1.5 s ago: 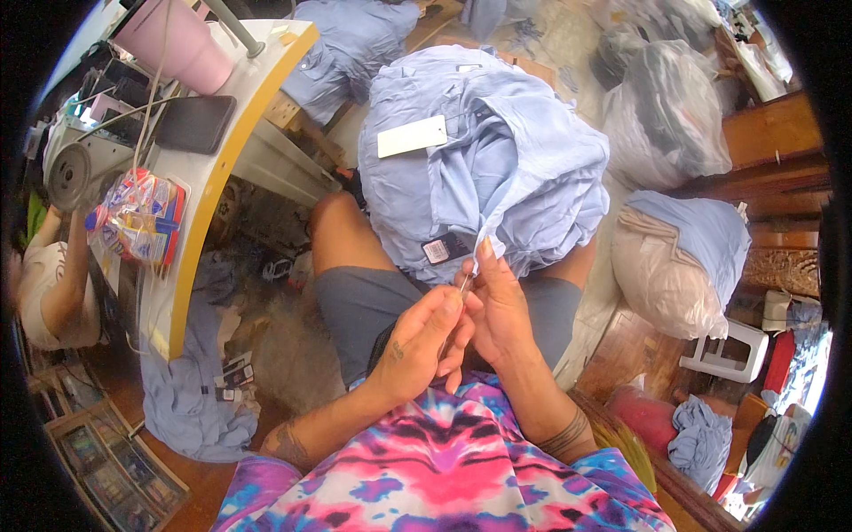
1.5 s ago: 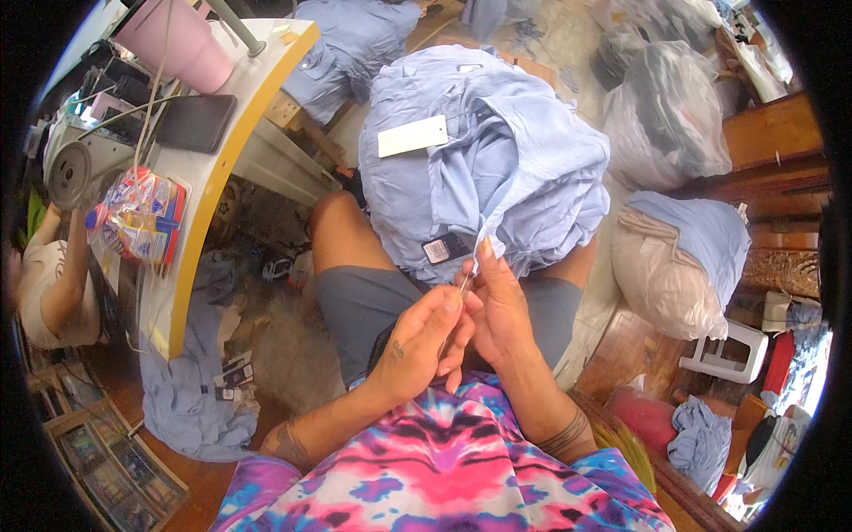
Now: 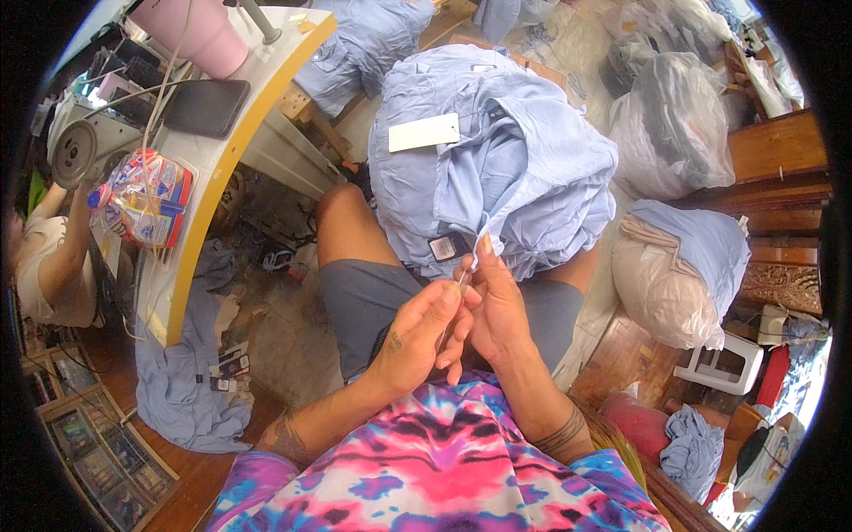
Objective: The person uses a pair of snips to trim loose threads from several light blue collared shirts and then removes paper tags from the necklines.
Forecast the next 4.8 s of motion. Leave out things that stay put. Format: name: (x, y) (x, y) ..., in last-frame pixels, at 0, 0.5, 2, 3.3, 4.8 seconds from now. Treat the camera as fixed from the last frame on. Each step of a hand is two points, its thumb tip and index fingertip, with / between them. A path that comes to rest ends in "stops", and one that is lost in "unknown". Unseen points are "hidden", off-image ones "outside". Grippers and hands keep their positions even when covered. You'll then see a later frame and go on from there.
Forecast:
metal thread snips: (457, 293) (456, 292) (464, 275) (448, 305) (460, 280)
right hand: (491, 241)/(473, 253) (487, 244)/(472, 249) (494, 260)/(478, 254) (471, 276)/(462, 277) (475, 278)/(462, 274)

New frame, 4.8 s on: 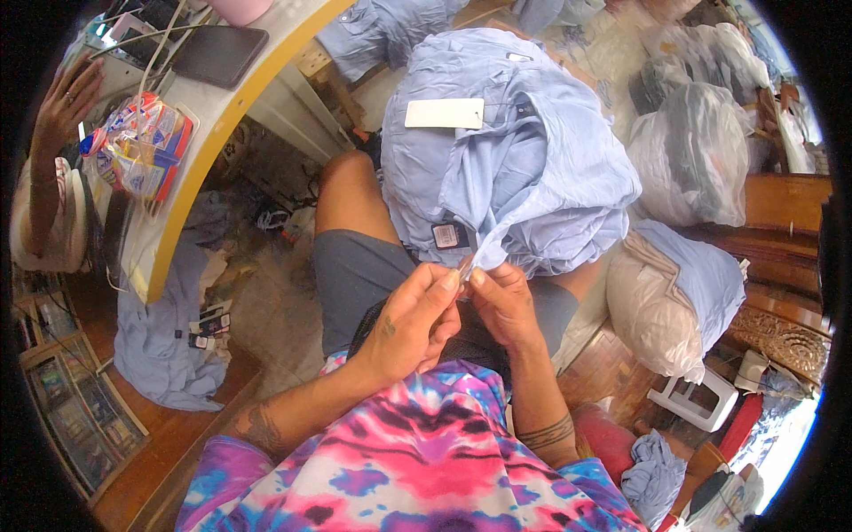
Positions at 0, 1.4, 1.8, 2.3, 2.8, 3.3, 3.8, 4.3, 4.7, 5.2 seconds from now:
metal thread snips: (461, 275) (445, 268) (454, 278) (459, 273) (471, 278) (446, 251) (463, 256) (462, 276) (471, 282) (470, 282)
light blue shirt with white tag: (535, 162) (532, 157) (537, 162) (537, 165) (539, 165) (535, 175) (538, 180) (541, 181) (537, 181) (534, 179)
left hand: (446, 274)/(459, 296) (450, 251)/(464, 256) (450, 252)/(470, 249) (454, 246)/(474, 253) (467, 249)/(485, 256) (445, 219)/(467, 234) (482, 271)/(473, 272) (472, 290)/(470, 281) (476, 293)/(470, 295) (476, 295)/(472, 300)
right hand: (475, 274)/(462, 267) (472, 265)/(460, 254) (477, 267)/(462, 251) (479, 279)/(465, 262) (489, 285)/(469, 272) (490, 291)/(475, 293) (496, 281)/(479, 271) (517, 259)/(494, 262) (512, 260)/(492, 263) (512, 264)/(491, 261)

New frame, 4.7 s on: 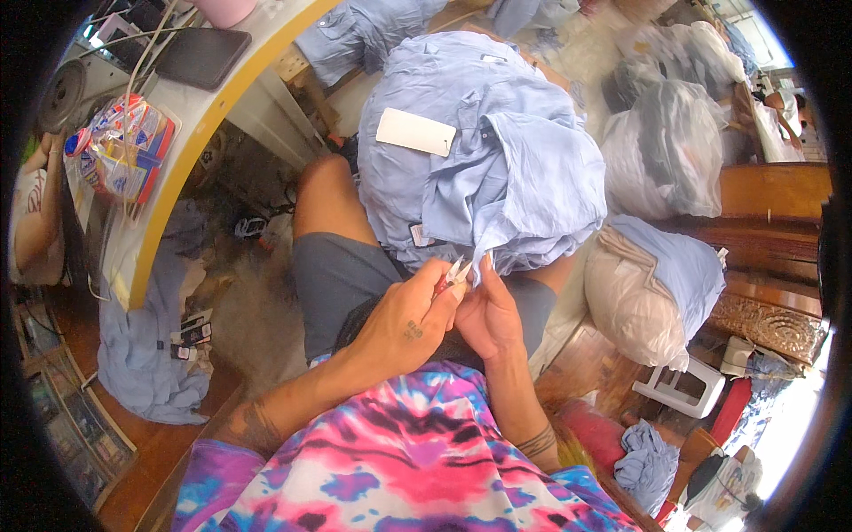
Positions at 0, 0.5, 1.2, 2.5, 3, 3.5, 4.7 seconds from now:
metal thread snips: (451, 277) (450, 277) (447, 268) (470, 226) (464, 240) (454, 238) (463, 221)
left hand: (456, 287)/(450, 290) (456, 289)/(452, 295) (458, 277)/(455, 268) (480, 239)/(475, 225) (468, 253)/(467, 237) (463, 246)/(461, 234) (473, 226)/(474, 222)
right hand: (490, 255)/(470, 258) (490, 258)/(470, 256) (478, 266)/(467, 256) (506, 257)/(469, 245) (502, 222)/(473, 216) (487, 224)/(468, 224) (489, 243)/(471, 242)

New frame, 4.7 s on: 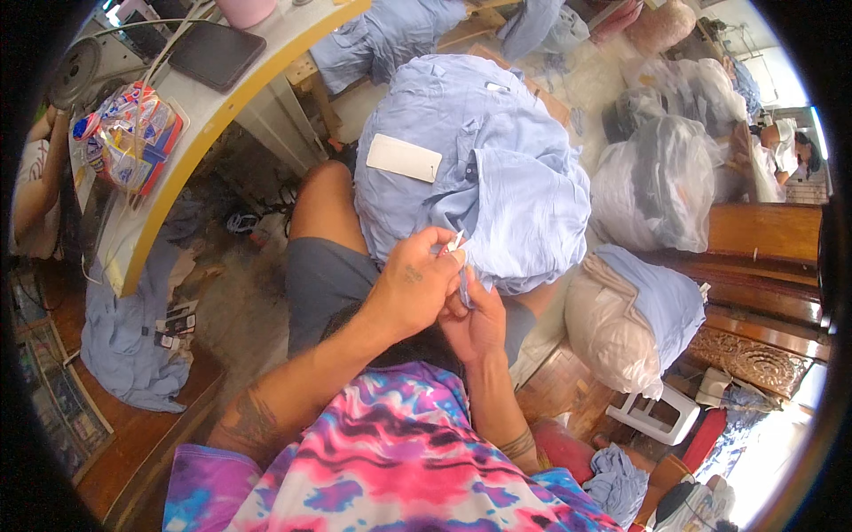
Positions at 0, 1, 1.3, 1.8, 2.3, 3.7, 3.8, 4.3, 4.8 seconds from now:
metal thread snips: (451, 246) (446, 253) (446, 250) (451, 223) (440, 178) (505, 125) (428, 223) (435, 242) (431, 228)
light blue shirt with white tag: (506, 202) (504, 205) (500, 205) (500, 207) (501, 206) (588, 146) hidden hidden hidden
light blue shirt with navy tag: hidden hidden hidden hidden hidden (502, 185) (506, 172) (504, 164) (488, 160)
left hand: (461, 252)/(462, 247) (455, 263)/(459, 249) (452, 256)/(455, 245) (458, 230)/(460, 231) (447, 185)/(450, 187) (510, 143)/(519, 143) (440, 230)/(450, 222) (444, 246)/(450, 230) (435, 238)/(443, 229)
right hand: (475, 268)/(457, 265) (476, 249)/(466, 252) (469, 257)/(470, 257) (471, 268)/(462, 271) (481, 291)/(473, 297) (619, 195)/(612, 192) (516, 245)/(518, 239) (501, 252)/(500, 235) (471, 240)/(438, 269)

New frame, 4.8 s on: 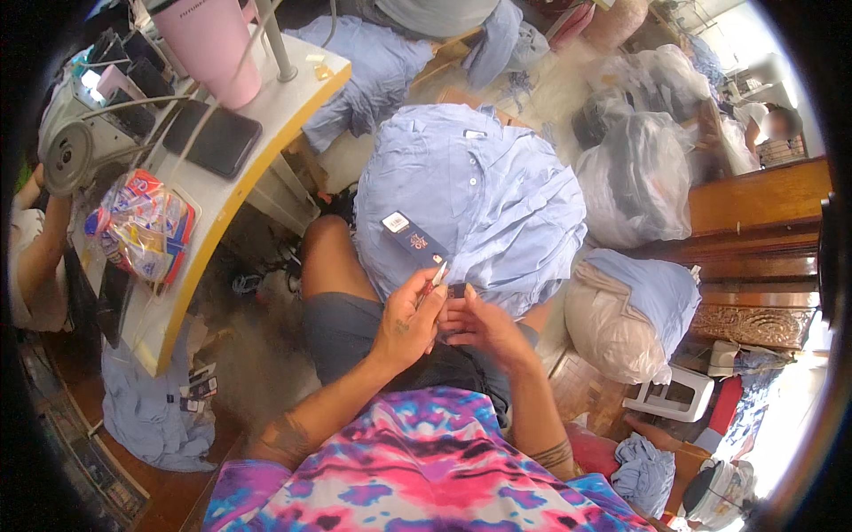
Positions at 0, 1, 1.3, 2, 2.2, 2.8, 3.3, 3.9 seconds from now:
metal thread snips: (435, 279) (438, 290) (434, 279) (445, 279) (441, 277) (456, 265) (458, 266) (456, 236)
left hand: (441, 288)/(446, 277) (444, 294)/(442, 279) (442, 282)/(445, 274) (456, 281)/(460, 270) (454, 279)/(456, 270) (462, 271)/(468, 272) (462, 270)/(468, 272) (462, 243)/(467, 247)
right hand: (472, 284)/(447, 313) (461, 283)/(446, 274) (459, 285)/(447, 274) (475, 273)/(452, 268) (471, 268)/(457, 267) (479, 276)/(469, 280) (475, 282)/(469, 289) (478, 293)/(468, 299)

